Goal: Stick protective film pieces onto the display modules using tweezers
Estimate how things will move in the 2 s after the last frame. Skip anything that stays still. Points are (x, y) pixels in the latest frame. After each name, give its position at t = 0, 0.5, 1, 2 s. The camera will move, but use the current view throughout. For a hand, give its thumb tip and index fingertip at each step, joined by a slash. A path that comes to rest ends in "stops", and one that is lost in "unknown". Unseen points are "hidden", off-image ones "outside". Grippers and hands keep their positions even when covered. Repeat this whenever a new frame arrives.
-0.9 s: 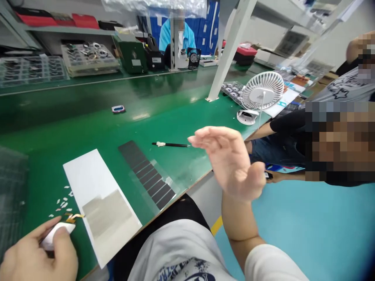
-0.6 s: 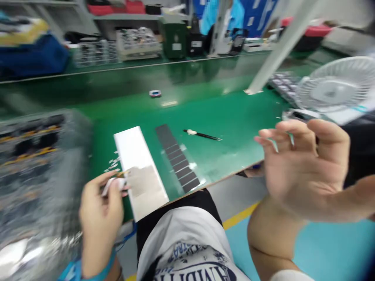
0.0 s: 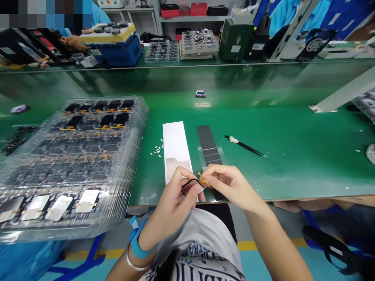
right hand: (204, 177)/(202, 184) (200, 185)/(202, 182) stops

